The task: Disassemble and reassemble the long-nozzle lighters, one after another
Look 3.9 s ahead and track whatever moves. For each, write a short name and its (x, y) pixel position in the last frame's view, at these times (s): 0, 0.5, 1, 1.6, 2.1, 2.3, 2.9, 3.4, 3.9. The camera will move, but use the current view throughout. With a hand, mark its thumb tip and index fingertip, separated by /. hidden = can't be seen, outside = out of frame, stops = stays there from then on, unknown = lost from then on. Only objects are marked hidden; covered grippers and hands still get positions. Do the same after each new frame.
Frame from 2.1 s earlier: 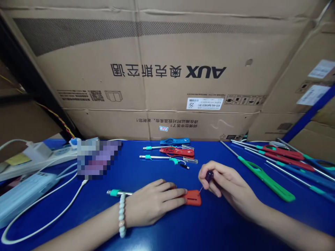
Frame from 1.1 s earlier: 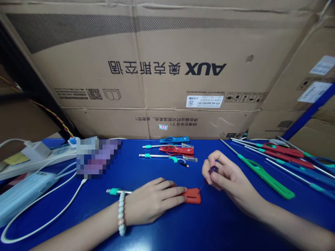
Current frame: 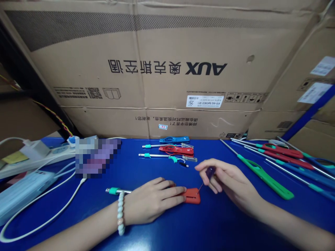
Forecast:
small purple screwdriver: (208, 175) (208, 174) (210, 177) (208, 175) (208, 151) (205, 151) (209, 160) stops
orange lighter body: (188, 196) (188, 196) (188, 196) (188, 196) (182, 184) (182, 184) (186, 189) stops
left hand: (171, 204)/(187, 198) (171, 204)/(188, 199) (172, 203)/(188, 199) (171, 204)/(187, 198) (170, 195)/(183, 188) (169, 195)/(183, 189) (169, 202)/(187, 195) stops
right hand: (213, 168)/(202, 170) (213, 164)/(204, 166) (218, 169)/(203, 169) (211, 168)/(208, 169) (205, 164)/(202, 165) (205, 171)/(205, 171) (192, 182)/(194, 189) (195, 180)/(193, 188) (195, 180)/(192, 187)

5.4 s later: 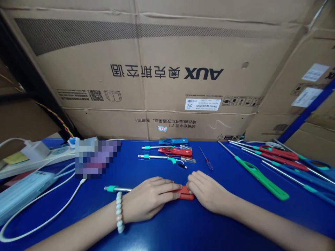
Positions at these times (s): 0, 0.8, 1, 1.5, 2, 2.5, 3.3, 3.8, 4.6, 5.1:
orange lighter body: (183, 193) (183, 191) (183, 190) (183, 190) (183, 190) (183, 188) (174, 189) (177, 183) stops
left hand: (169, 200)/(185, 196) (168, 198)/(185, 194) (168, 198)/(185, 194) (168, 198)/(184, 194) (167, 199)/(184, 194) (164, 197)/(185, 193) (164, 179)/(166, 184) (167, 182)/(169, 184) (167, 185)/(167, 190) (162, 180)/(165, 188)
right hand: (193, 187)/(189, 190) (193, 184)/(189, 187) (194, 184)/(189, 186) (192, 178)/(191, 184) (202, 167)/(197, 169) (202, 168)/(197, 170) (186, 192)/(182, 181) (190, 184)/(185, 181) stops

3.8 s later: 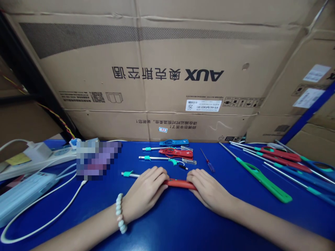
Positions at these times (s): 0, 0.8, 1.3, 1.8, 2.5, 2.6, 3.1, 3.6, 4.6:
left hand: (168, 183)/(170, 185) (168, 187)/(168, 192) (163, 182)/(166, 190) (171, 193)/(168, 194) (171, 193)/(168, 196) (171, 192)/(167, 196) (167, 189)/(167, 196) (170, 195)/(168, 198) (169, 191)/(170, 197)
right hand: (191, 186)/(186, 183) (188, 188)/(185, 182) (189, 188)/(184, 182) (194, 184)/(188, 181) (187, 192)/(184, 182) (187, 192)/(184, 182) (187, 193)/(183, 183) (194, 186)/(187, 183) (186, 193)/(182, 182)

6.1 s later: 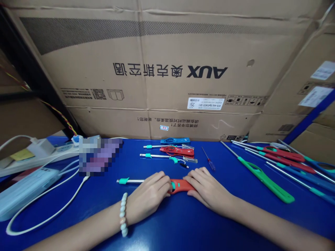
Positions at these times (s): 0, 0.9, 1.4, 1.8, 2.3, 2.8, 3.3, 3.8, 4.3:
orange lighter body: (179, 185) (179, 187) (179, 190) (185, 194) (182, 191) stops
orange lighter cover half: hidden hidden hidden (180, 186) (182, 178) (182, 177) (178, 173) stops
left hand: (172, 190)/(171, 195) (171, 191)/(169, 197) (164, 188)/(168, 199) (173, 194)/(173, 194) (167, 181)/(173, 183) (166, 181)/(165, 179) (165, 178)/(161, 175) stops
right hand: (186, 191)/(183, 180) (186, 192)/(183, 181) (186, 194)/(181, 184) (190, 186)/(182, 180) (195, 175)/(189, 178) (203, 173)/(196, 174) (205, 173)/(198, 174) (207, 177)/(195, 172) (208, 179)/(197, 180)

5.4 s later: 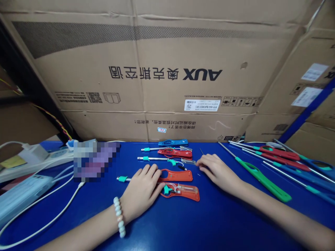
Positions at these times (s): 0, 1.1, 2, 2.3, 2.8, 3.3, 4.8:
metal lighter nozzle with wires and fuel tank: (128, 180) (128, 180) (130, 185) (129, 188) stops
teal lighter trigger: (167, 190) (167, 190) (170, 189) (169, 189) (170, 191) (166, 191) (153, 222)
left hand: (164, 181)/(162, 178) (165, 184)/(168, 179) (167, 184)/(171, 186) (166, 182)/(168, 189) (167, 187)/(167, 193) (164, 182)/(167, 191) (172, 197)/(174, 187)
right hand: (202, 166)/(198, 169) (194, 175)/(190, 177) (188, 191)/(182, 185) (188, 191)/(182, 185) (188, 190)/(182, 185) (188, 191)/(182, 184) (192, 187)/(182, 185)

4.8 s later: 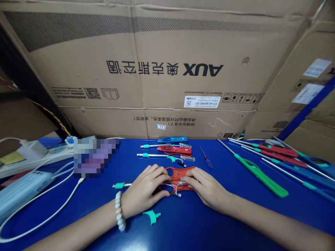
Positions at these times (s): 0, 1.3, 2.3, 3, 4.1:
metal lighter nozzle with wires and fuel tank: (128, 185) (128, 186) (162, 177) (160, 194) (170, 198)
left hand: (171, 193)/(173, 183) (171, 192)/(174, 180) (162, 176)/(168, 176) (164, 195)/(166, 200) (170, 197)/(169, 202)
right hand: (191, 183)/(181, 181) (191, 186)/(185, 186) (193, 177)/(186, 176) (191, 179)/(185, 177) (187, 200)/(187, 199)

